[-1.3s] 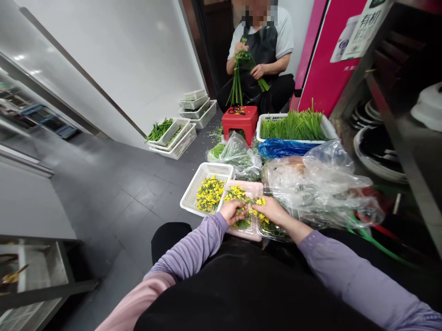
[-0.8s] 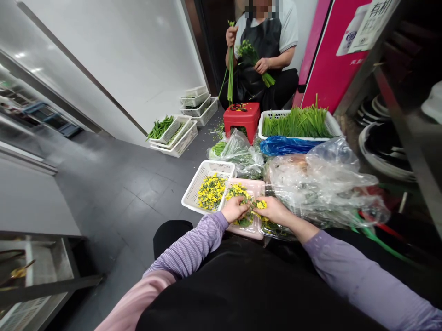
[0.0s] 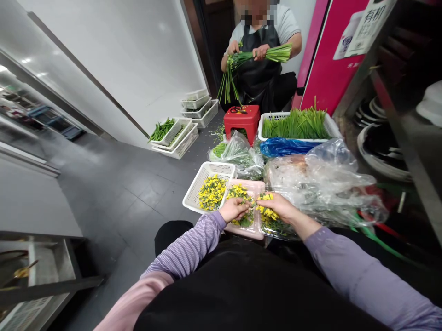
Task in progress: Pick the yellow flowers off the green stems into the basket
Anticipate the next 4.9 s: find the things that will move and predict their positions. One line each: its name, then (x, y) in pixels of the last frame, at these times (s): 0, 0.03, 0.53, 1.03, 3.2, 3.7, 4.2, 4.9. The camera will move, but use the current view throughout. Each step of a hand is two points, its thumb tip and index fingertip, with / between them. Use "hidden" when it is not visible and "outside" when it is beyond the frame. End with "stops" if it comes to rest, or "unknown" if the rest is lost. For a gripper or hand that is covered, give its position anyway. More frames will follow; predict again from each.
handful of yellow flowers: (267, 210) (267, 210) (266, 208) (265, 213) hidden (261, 211) (272, 206) (277, 198)
left hand: (253, 205)/(251, 208) (253, 205)/(251, 208) (255, 206)/(252, 206) (246, 198)/(254, 200) unknown

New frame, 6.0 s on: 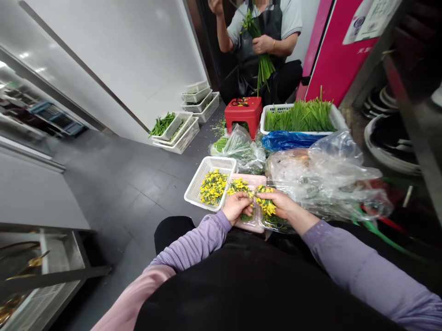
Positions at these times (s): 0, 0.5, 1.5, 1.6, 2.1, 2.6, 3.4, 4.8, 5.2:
handful of yellow flowers: (267, 203) (266, 205) (264, 209) (267, 208) (272, 204) (273, 197) (262, 205) hidden hidden
left hand: (256, 200)/(251, 200) (255, 199)/(252, 202) (254, 196)/(254, 191) (253, 197)/(252, 194) (250, 196)/(246, 204) (245, 199)/(242, 198) (254, 199)/(251, 201) (234, 221)/(237, 222) (236, 194)/(238, 189)
right hand: (258, 196)/(256, 194) (257, 197)/(255, 195) (254, 203)/(251, 198) (254, 203)/(253, 199) (263, 198)/(259, 193) (265, 188)/(264, 186) (255, 198)/(250, 189) (216, 173)/(218, 172) (265, 191)/(265, 190)

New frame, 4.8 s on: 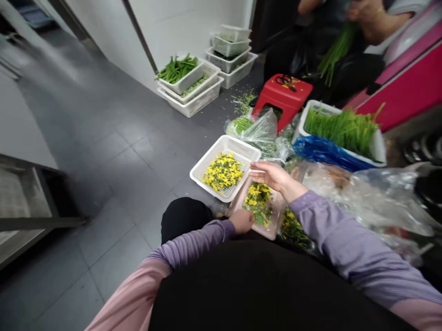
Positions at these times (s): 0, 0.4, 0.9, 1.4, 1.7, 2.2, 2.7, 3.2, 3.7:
green sprig with yellow flowers: hidden (262, 184) (278, 197) (280, 205) (282, 208) (280, 202) (295, 204) (292, 202) (292, 209)
left hand: (252, 222)/(254, 224) (258, 192)/(261, 187) (273, 202)/(268, 198) (282, 213)/(279, 211) (294, 220)/(283, 214) (281, 197)/(276, 202) (305, 211)/(297, 216) (301, 211)/(295, 215) (296, 214)/(292, 217)
right hand: (257, 166)/(256, 165) (311, 208)/(309, 206) (293, 209)/(289, 204) (283, 211)/(280, 214) (284, 213)/(282, 218) (298, 201)/(290, 203) (300, 203)/(284, 197) (297, 204)/(286, 200) (294, 208)/(295, 210)

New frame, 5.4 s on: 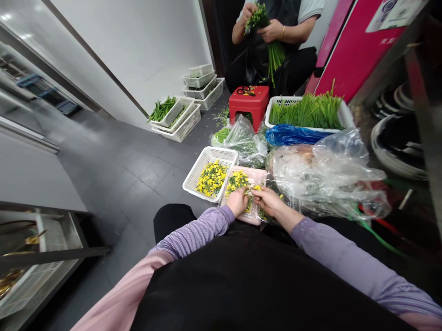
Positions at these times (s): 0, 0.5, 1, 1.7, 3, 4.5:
handful of yellow flowers: (256, 190) (256, 192) (256, 192) (255, 193) (257, 197) (267, 192)

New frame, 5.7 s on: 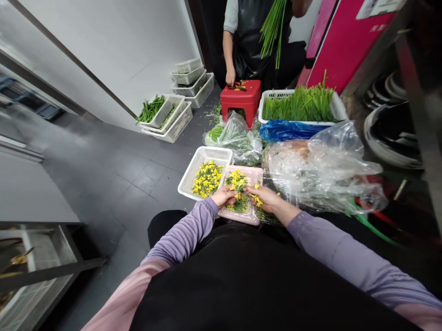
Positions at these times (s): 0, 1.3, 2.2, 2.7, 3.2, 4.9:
handful of yellow flowers: (257, 197) (257, 188) (262, 191) (261, 185) hidden (273, 183)
green sprig with yellow flowers: (239, 189) (245, 188) (247, 190) (249, 190) (248, 190) hidden
left hand: (240, 192)/(239, 193) (254, 197)/(249, 197) (253, 197)/(249, 201) (254, 199)/(249, 201) (252, 197)/(250, 199) (243, 194)/(243, 194)

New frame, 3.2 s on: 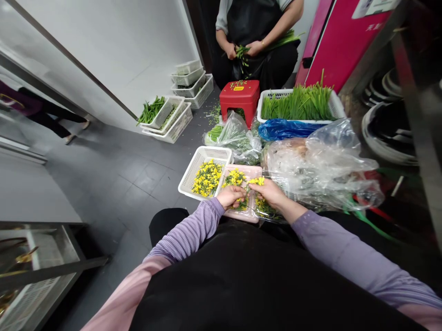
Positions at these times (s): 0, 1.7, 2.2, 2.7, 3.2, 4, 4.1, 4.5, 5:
handful of yellow flowers: hidden (271, 180) (267, 184) (248, 190) (249, 192) (251, 196) (253, 192) (256, 182) (264, 186)
green sprig with yellow flowers: hidden (239, 188) (243, 183) (239, 186) (239, 202) (243, 192) (244, 191) (244, 183) hidden
left hand: (250, 194)/(248, 196) (242, 192)/(242, 193) (243, 187)/(242, 186) (237, 185)/(236, 187) (246, 200)/(242, 200) (244, 190)/(242, 192) (245, 190)/(243, 192) (243, 189)/(244, 191) (238, 195)/(236, 195)

